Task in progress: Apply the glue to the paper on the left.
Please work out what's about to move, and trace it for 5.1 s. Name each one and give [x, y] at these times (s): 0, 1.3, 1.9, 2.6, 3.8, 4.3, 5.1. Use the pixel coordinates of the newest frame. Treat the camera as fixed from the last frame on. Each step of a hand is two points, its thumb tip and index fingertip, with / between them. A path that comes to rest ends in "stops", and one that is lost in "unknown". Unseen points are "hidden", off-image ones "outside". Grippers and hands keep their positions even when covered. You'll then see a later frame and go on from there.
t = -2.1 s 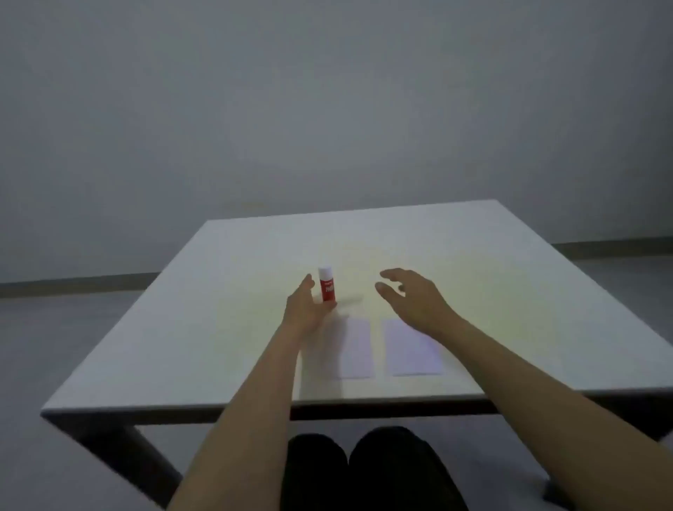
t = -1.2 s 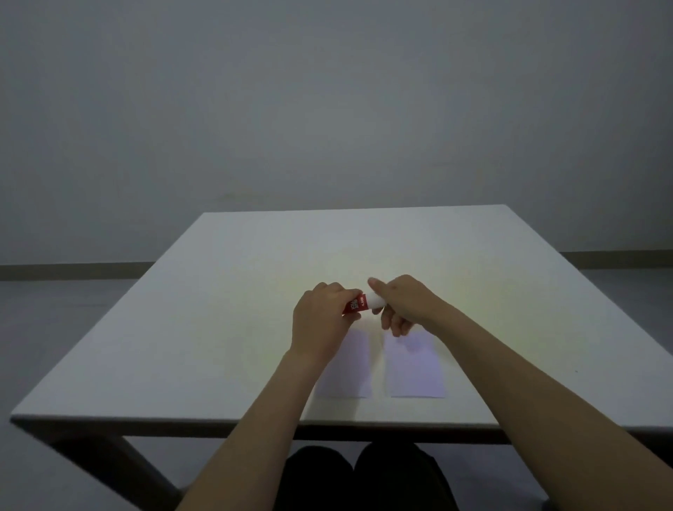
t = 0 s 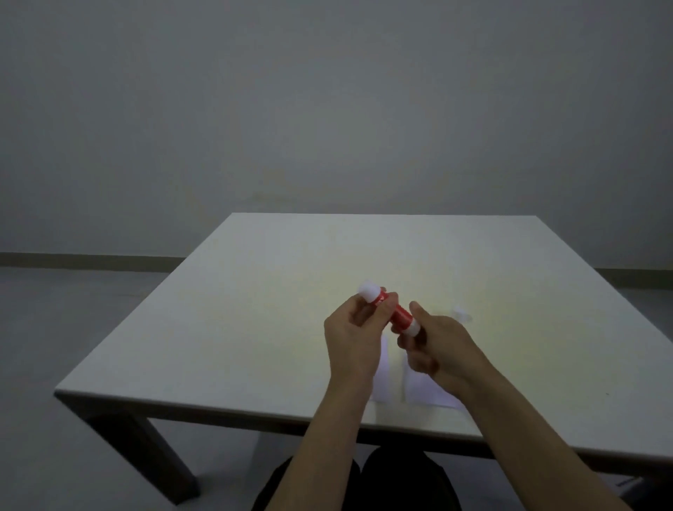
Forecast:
red glue stick: [393, 311] [378, 297] [388, 333] [381, 345] [412, 357] [397, 353] [395, 335]
left hand: [397, 296]/[394, 292] [381, 294]/[386, 286] [352, 390]/[357, 331] stops
right hand: [411, 301]/[400, 332] [389, 304]/[372, 295] [388, 332]/[384, 322] [378, 345]/[370, 335] [413, 358]/[400, 350] [394, 354]/[385, 348] [395, 335]/[391, 331]

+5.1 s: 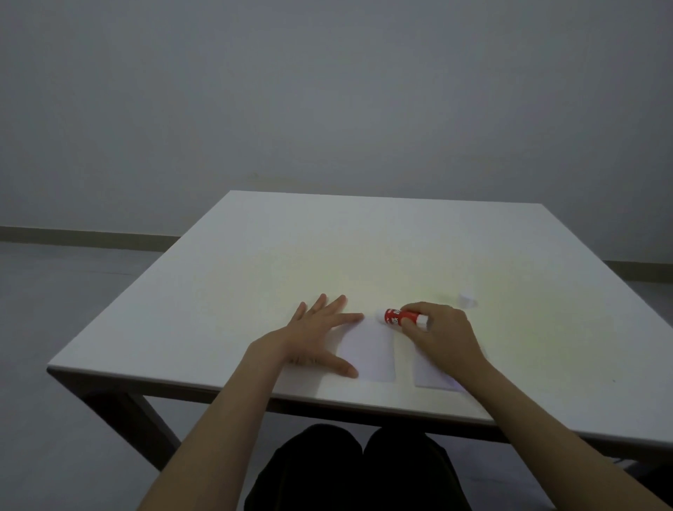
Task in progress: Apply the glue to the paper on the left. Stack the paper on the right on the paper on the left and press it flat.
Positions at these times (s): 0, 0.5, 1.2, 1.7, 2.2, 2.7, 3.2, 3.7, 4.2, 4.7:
red glue stick: [403, 318] [412, 300] [320, 239] [316, 269] stops
pale lavender paper sheet: [367, 350] [367, 350] [367, 350] [367, 350] [367, 332] [366, 334] [378, 294] [411, 287] [442, 344] [442, 349]
left hand: [355, 374]/[361, 311] [362, 330]/[359, 297] [324, 233]/[322, 242] [316, 270]/[320, 279] [328, 277]/[296, 257] [294, 290]/[262, 273] [371, 308]/[379, 328] [395, 301]/[396, 303] [427, 345]/[419, 354] [427, 352]/[417, 358]
right hand: [402, 318]/[398, 314] [423, 300]/[406, 301] [381, 333]/[381, 314] [371, 356]/[367, 342] [341, 403]/[353, 384] [351, 404]/[359, 403] [420, 296]/[414, 298] [453, 317]/[448, 321] [466, 352]/[476, 369] [466, 354]/[475, 371]

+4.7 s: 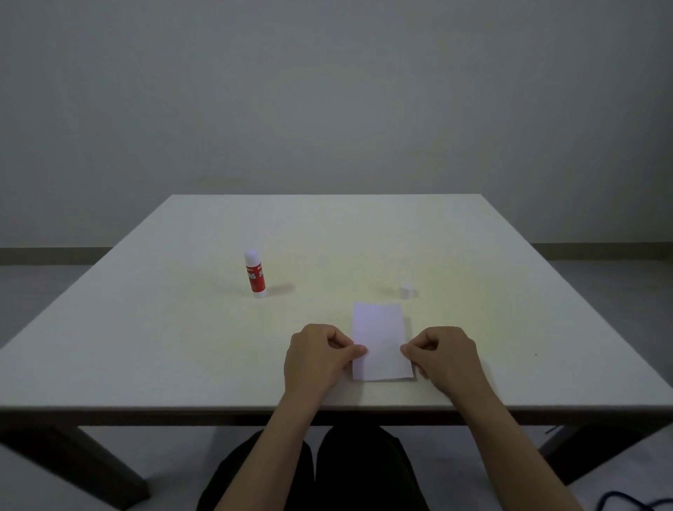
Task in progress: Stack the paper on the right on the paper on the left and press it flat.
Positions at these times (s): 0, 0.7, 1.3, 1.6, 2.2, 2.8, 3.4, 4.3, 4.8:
pale lavender paper sheet: [381, 341] [380, 348] [364, 345] [339, 345] stops
left hand: [367, 345]/[356, 353] [370, 346]/[352, 334] [356, 364]/[349, 312] [333, 368]/[329, 309] [333, 373]/[330, 310] stops
right hand: [403, 344]/[411, 359] [402, 351]/[419, 341] [378, 340]/[386, 313] [333, 378]/[333, 328] [326, 372]/[333, 316] [333, 384]/[326, 328] [340, 390]/[341, 326] [318, 418]/[309, 349] [327, 388]/[321, 329]

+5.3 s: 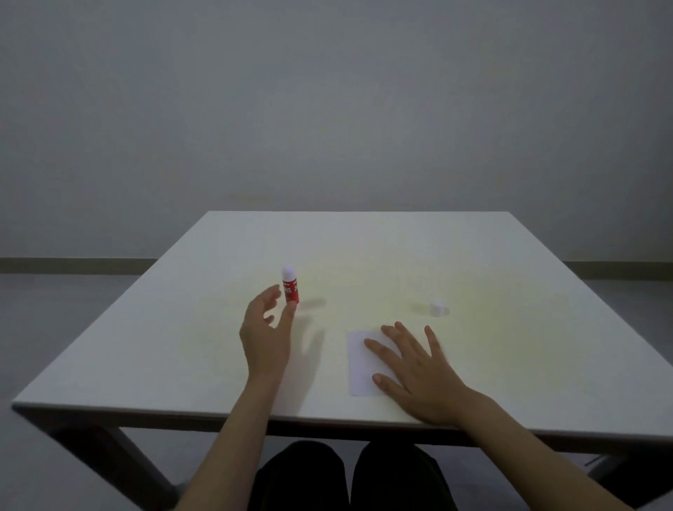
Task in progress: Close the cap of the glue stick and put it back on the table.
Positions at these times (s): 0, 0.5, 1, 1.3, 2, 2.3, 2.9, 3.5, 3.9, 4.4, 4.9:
red glue stick: [290, 288] [321, 285] [364, 280] [368, 288] [367, 288] [362, 289] [345, 306] [351, 302] [355, 311] [349, 313] [308, 294]
white glue stick cap: [437, 308] [437, 308] [437, 308] [437, 308] [437, 308] [437, 308] [411, 295] [380, 280] [373, 297] [362, 299] [302, 274]
left hand: [292, 303]/[279, 286] [326, 278]/[330, 288] [368, 277]/[373, 268] [374, 281]/[374, 273] [371, 277]/[369, 267] [366, 280]/[365, 269] [356, 298]/[352, 288] [363, 310]/[361, 287] [370, 318]/[367, 297] [361, 321]/[359, 303] [315, 292]/[309, 295]
right hand: [375, 372]/[367, 334] [405, 319]/[389, 313] [374, 292]/[360, 305] [392, 292]/[359, 318] [363, 312]/[379, 303] [384, 294]/[347, 323] [420, 310]/[424, 276] [382, 291]/[372, 267] [369, 298]/[362, 290] [354, 297]/[364, 297] [367, 294]/[383, 310]

